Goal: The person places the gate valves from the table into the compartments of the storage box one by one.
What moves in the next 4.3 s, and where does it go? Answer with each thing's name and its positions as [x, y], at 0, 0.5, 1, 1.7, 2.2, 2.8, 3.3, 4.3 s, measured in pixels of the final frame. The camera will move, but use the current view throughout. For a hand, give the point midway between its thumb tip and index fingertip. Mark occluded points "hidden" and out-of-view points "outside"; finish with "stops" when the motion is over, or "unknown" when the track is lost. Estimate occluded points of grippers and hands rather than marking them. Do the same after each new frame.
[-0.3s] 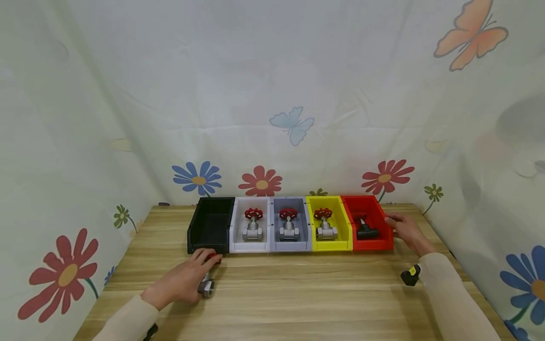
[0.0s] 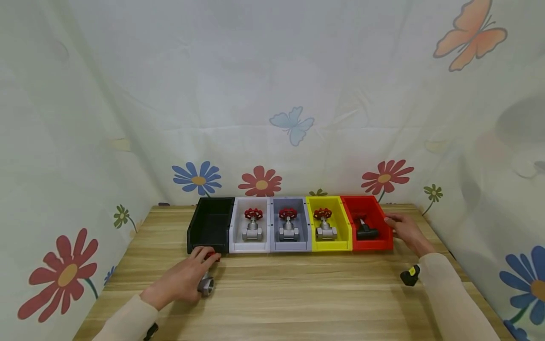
silver gate valve with red handwheel: [205, 278] [204, 267] [202, 254] [201, 242] [203, 233] [209, 224] [211, 221] [214, 223]
left hand: [208, 271] [207, 262] [206, 249] [203, 237] [205, 228] [210, 219] [212, 215] [214, 216]

